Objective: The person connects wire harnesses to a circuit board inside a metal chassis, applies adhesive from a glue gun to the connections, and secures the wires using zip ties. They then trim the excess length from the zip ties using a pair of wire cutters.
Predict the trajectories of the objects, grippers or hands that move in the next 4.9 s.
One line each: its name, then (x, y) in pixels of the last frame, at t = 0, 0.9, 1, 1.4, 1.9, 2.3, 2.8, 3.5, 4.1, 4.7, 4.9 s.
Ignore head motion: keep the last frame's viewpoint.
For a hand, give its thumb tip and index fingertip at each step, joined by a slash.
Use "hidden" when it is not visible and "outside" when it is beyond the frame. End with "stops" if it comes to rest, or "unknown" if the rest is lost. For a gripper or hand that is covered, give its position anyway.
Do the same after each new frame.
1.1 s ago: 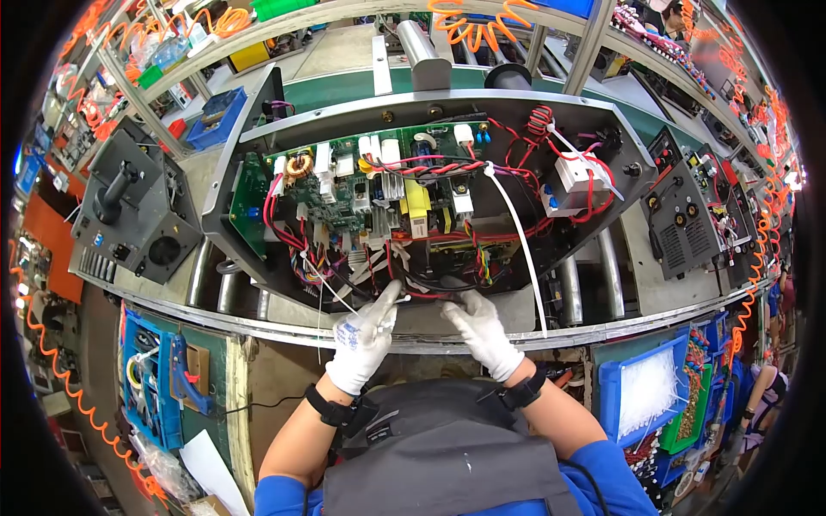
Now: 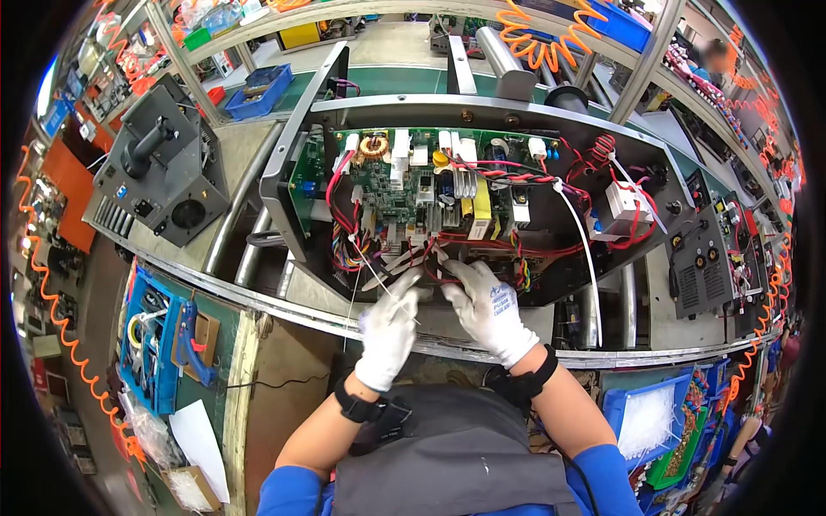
translucent white sleeve tube: (410, 320) (417, 325) (418, 325) (425, 319) (432, 306) (427, 280) (425, 273) (445, 297) (427, 296) stops
red plastic stool: hidden hidden hidden hidden hidden hidden hidden hidden (330, 481) (341, 473) (348, 455)
black wire lead: (432, 284) (416, 276) (419, 276) (417, 270) (415, 268) (415, 271) (412, 268) hidden hidden hidden hidden
left hand: (410, 295)/(412, 270) (422, 280)/(422, 292) (422, 279)/(423, 295) (425, 299)/(425, 290) (420, 302)/(428, 284) (419, 313)/(422, 302) (419, 293)/(426, 290) (436, 300)/(434, 291) (350, 342)/(356, 333) (366, 455)/(367, 457) (376, 462)/(373, 461)
right hand: (451, 288)/(450, 264) (440, 276)/(433, 259) (439, 278)/(430, 262) (439, 278)/(431, 258) (434, 278)/(428, 264) (435, 279)/(430, 263) (434, 281)/(430, 271) (426, 295)/(422, 270) (450, 358)/(448, 322) (552, 306)/(550, 295) (558, 311)/(557, 300)

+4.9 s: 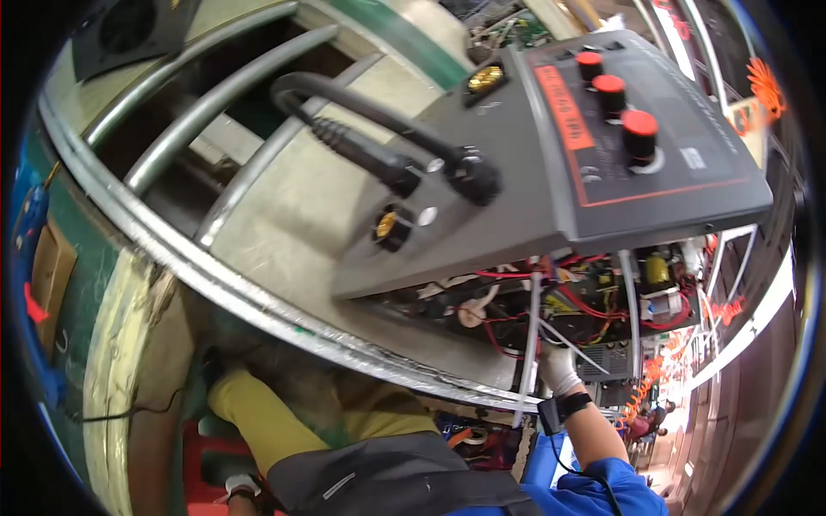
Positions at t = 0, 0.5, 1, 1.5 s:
left hand: (256, 486)/(249, 481) (213, 418)/(210, 420) (370, 454)/(374, 444) (409, 478)/(404, 472)
right hand: (531, 358)/(529, 348) (537, 341)/(537, 338) (472, 457)/(488, 440) (425, 473)/(427, 469)

